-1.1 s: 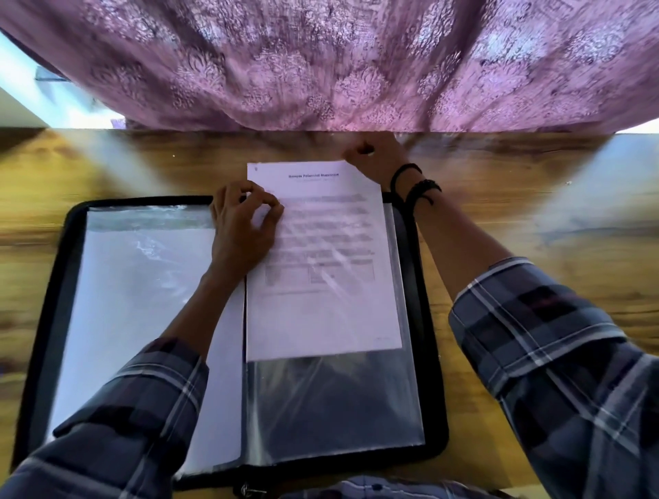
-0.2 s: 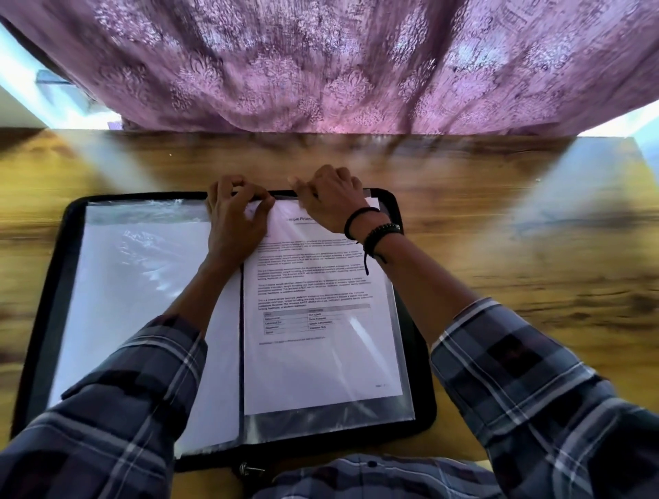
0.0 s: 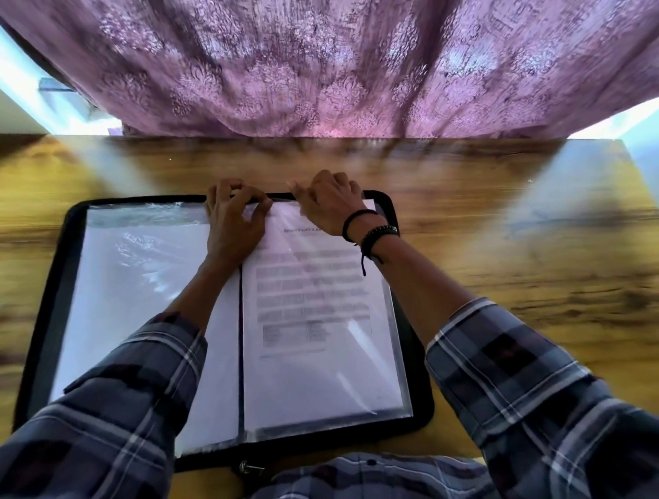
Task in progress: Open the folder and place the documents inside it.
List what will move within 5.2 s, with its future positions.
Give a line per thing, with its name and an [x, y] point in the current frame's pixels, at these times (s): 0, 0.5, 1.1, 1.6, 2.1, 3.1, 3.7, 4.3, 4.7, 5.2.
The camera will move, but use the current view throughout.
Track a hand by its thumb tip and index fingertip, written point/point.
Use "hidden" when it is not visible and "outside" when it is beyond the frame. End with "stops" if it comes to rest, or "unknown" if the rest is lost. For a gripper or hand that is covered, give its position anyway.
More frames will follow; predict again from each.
printed white document: [317, 312] [320, 323] [335, 316] [335, 316] [335, 316] hidden hidden hidden hidden hidden
black zippered folder: [241, 321] [248, 341] [248, 341] [255, 351] outside [397, 357] [384, 371] [373, 373] [372, 376] [377, 373]
left hand: [266, 205]/[261, 204] [261, 203]/[256, 189] [156, 327]/[86, 319] [83, 352]/[65, 386] outside/[48, 345] [308, 434]/[288, 391] [278, 468]/[282, 444] [279, 479]/[288, 462] [273, 472]/[284, 461] [280, 467]/[289, 457]
right hand: [289, 186]/[315, 214] [290, 307]/[308, 255] [325, 325]/[338, 277] [325, 323]/[338, 276] [297, 388]/[307, 334] [402, 416]/[386, 434] [345, 445]/[346, 403] [287, 482]/[305, 480] [300, 472]/[317, 484] [319, 464]/[338, 484]

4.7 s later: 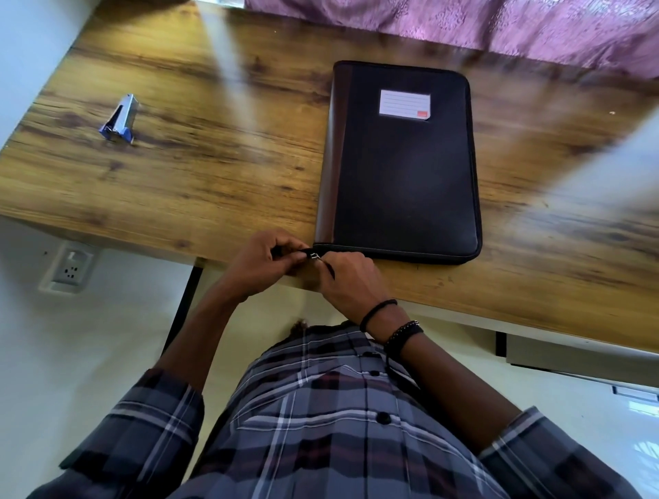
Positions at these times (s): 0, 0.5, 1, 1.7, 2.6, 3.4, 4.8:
black zippered folder: [399, 159] [402, 160] [381, 156] [379, 157] [383, 167] [381, 166] [280, 143]
left hand: [299, 255]/[309, 249] [305, 253]/[313, 249] [270, 237]/[274, 229] [336, 136]/[311, 127] [340, 137]/[314, 110] [341, 135]/[315, 110] [222, 150]/[211, 134]
right hand: [319, 259]/[330, 277] [336, 257]/[346, 280] [415, 267]/[420, 287] [464, 244]/[463, 250] [472, 72]/[467, 78] [352, 44]/[356, 50] [323, 176]/[333, 160]

